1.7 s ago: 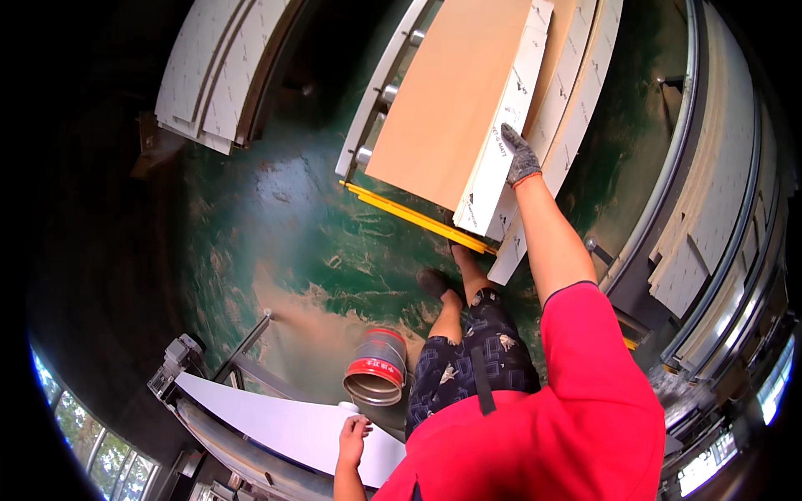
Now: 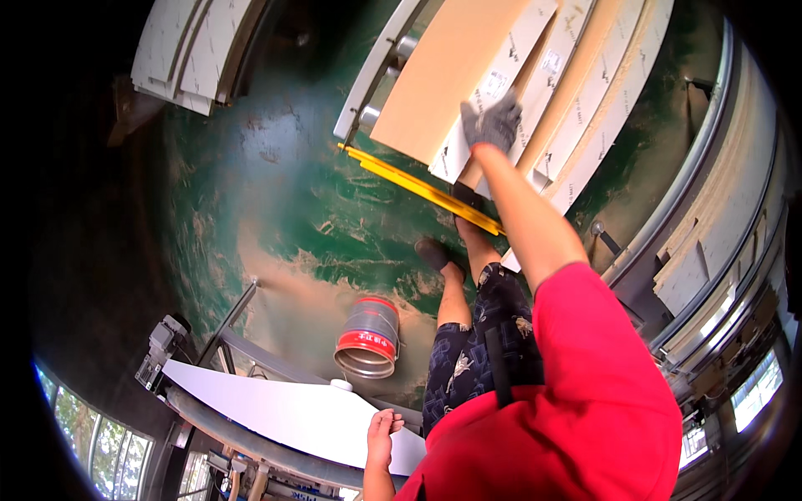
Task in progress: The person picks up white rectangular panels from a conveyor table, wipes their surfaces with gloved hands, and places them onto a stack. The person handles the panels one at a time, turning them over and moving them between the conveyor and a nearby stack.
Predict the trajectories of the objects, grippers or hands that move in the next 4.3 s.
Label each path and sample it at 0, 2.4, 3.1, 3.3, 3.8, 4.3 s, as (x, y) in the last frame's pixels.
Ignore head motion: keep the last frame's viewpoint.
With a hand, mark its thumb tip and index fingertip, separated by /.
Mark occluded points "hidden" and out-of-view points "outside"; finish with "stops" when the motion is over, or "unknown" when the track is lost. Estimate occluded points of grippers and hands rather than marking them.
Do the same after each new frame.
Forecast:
left hand: (387, 414)/(392, 410) (656, 396)/(657, 389) (664, 414)/(665, 408) (666, 405)/(668, 399) (654, 434)/(652, 432) (638, 451)/(637, 449)

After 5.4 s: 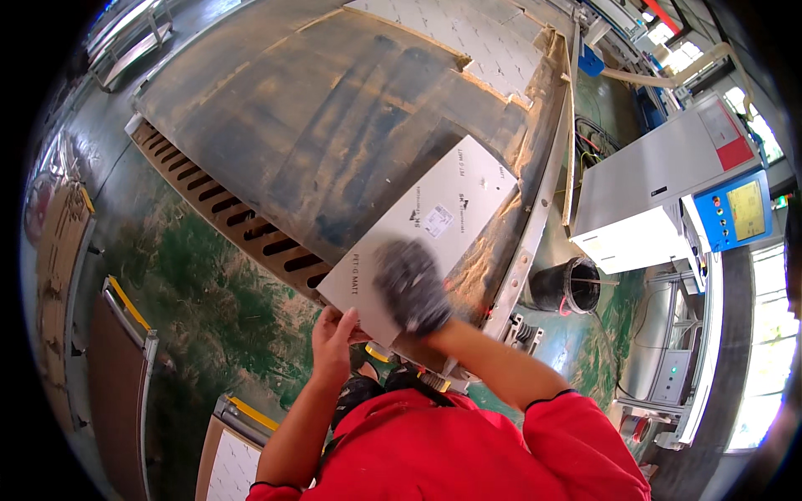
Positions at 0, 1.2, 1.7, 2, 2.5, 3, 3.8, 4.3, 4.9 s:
white rectangular panel with label: (420, 235) (357, 264) (328, 280) (335, 278) (379, 259) (474, 194) (515, 126) (509, 94) (472, 98)
left hand: (347, 314)/(351, 308) (276, 355)/(276, 341) (264, 364)/(271, 346) (264, 365)/(275, 344) (344, 388)/(329, 364) (451, 298)/(441, 270) (506, 164)/(501, 155) (504, 115)/(492, 110) (472, 102)/(461, 108)
right hand: (378, 293)/(378, 264) (356, 273)/(360, 230) (401, 217)/(414, 181) (453, 205)/(466, 181) (575, 277)/(582, 264) (583, 357)/(582, 354) (582, 259)/(578, 257) (572, 193)/(566, 193) (571, 131)/(565, 130)

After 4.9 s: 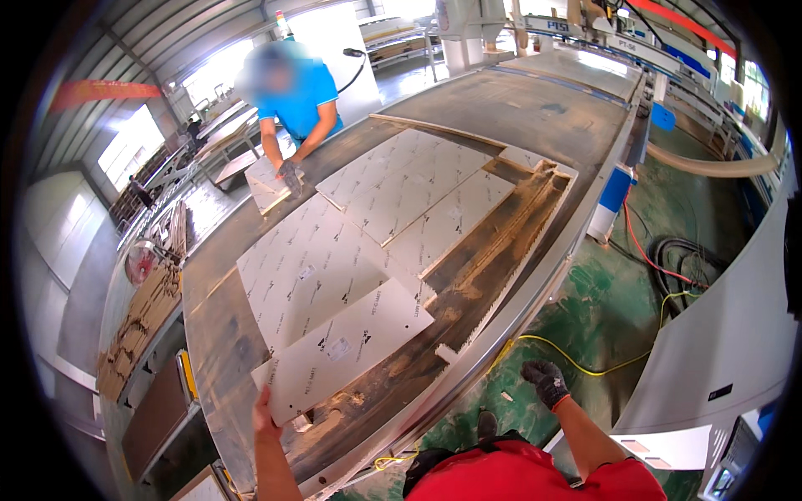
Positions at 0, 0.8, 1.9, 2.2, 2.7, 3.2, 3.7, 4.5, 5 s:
white rectangular panel with label: (451, 220) (451, 220) (450, 228) (452, 223) (473, 200) (434, 348) (440, 385) (437, 380) (428, 385)
left hand: (264, 385)/(277, 381) (354, 318)/(354, 315) (441, 279)/(414, 267) (441, 274)/(415, 267) (405, 266)/(384, 273) (359, 432)/(358, 432) (388, 472)/(387, 478) (394, 453)/(406, 451) (391, 460)/(403, 457)
right hand: (525, 370)/(522, 365) (522, 224)/(524, 220) (502, 191)/(499, 184) (507, 172)/(498, 173) (548, 150)/(534, 148) (510, 258)/(496, 258) (487, 300)/(480, 297) (439, 383)/(428, 358) (464, 335)/(456, 307)

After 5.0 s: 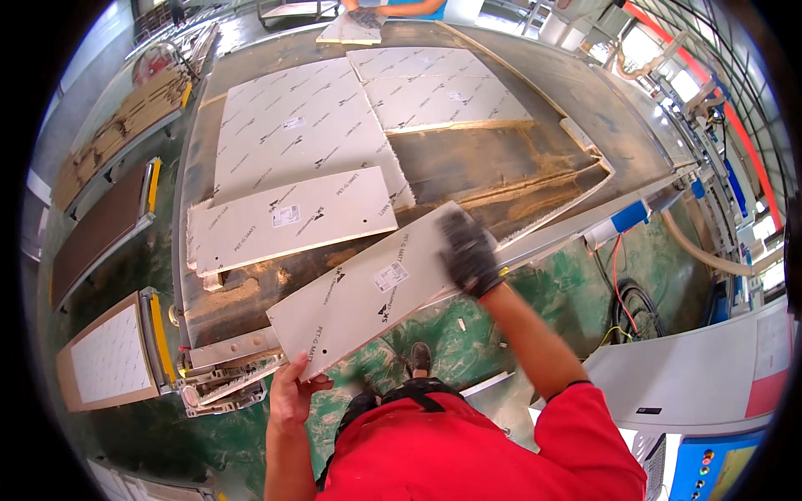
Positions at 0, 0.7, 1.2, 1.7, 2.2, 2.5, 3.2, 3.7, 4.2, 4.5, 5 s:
white rectangular panel with label: (373, 288) (380, 282) (377, 286) (372, 290) (376, 288) (382, 283) (382, 288) (387, 307) (379, 307) (376, 312) (374, 317)
left hand: (299, 355)/(313, 357) (288, 356)/(301, 355) (290, 358)/(317, 360) (294, 358)/(324, 359) (297, 356)/(327, 359) (292, 356)/(321, 354) (318, 360)/(333, 354) (323, 379)/(336, 371) (317, 388)/(328, 376) (310, 395)/(319, 382) (306, 402)/(311, 386)
right hand: (437, 254)/(444, 221) (529, 227)/(541, 200) (334, 400)/(312, 373) (345, 387)/(328, 347) (357, 373)/(351, 333) (342, 396)/(319, 363) (308, 318)/(317, 279) (365, 299)/(368, 262) (366, 296)/(371, 256) (366, 294)/(372, 257) (385, 278)/(391, 243)

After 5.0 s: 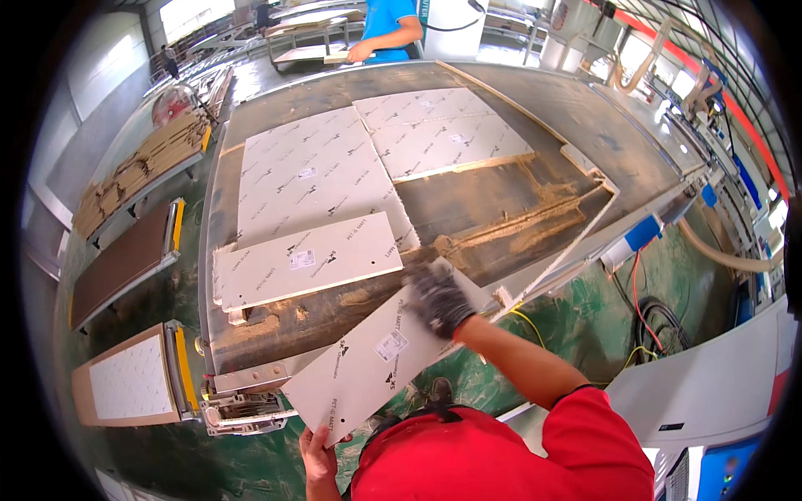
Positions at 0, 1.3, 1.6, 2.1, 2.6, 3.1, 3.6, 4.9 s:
white rectangular panel with label: (386, 351) (319, 326) (299, 261) (306, 260) (309, 256) (305, 288) (289, 455) outside
left hand: (321, 427)/(327, 414) (239, 391)/(246, 381) (221, 297)/(222, 304) (237, 287)/(229, 296) (236, 291)/(226, 299) (222, 367)/(220, 372) outside outside
right hand: (395, 315)/(399, 283) (419, 264)/(415, 267) (389, 230)/(397, 231) (388, 247)/(402, 237) (398, 234)/(405, 224) (413, 255)/(389, 239) (360, 369)/(316, 364) outside

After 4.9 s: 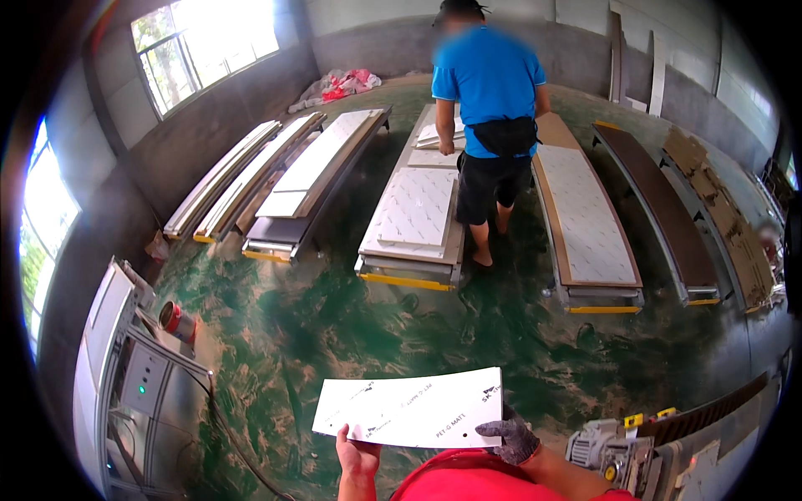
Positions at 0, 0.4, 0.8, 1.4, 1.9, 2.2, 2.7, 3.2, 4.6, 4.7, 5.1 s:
white rectangular panel with label: (411, 408) (391, 295) (369, 244) (329, 168) (345, 140) (365, 129) (394, 114) (414, 119) (437, 146) stops
left hand: (345, 425)/(360, 412) (313, 407)/(324, 412) (289, 400)/(294, 408) (266, 246)/(266, 251) (275, 211)/(274, 215) (313, 163)/(313, 167) (367, 115)/(368, 124) (395, 114)/(398, 119) (389, 132)/(387, 133) (397, 130)/(395, 131) (414, 139)/(415, 142)
right hand: (481, 432)/(473, 403) (443, 307)/(439, 289) (393, 243)/(400, 237) (342, 169)/(351, 167) (349, 138)/(360, 137) (364, 122)/(376, 122) (399, 107)/(408, 108) (429, 116)/(435, 119) (407, 161)/(409, 165) (414, 161)/(416, 165) (359, 181)/(358, 183)

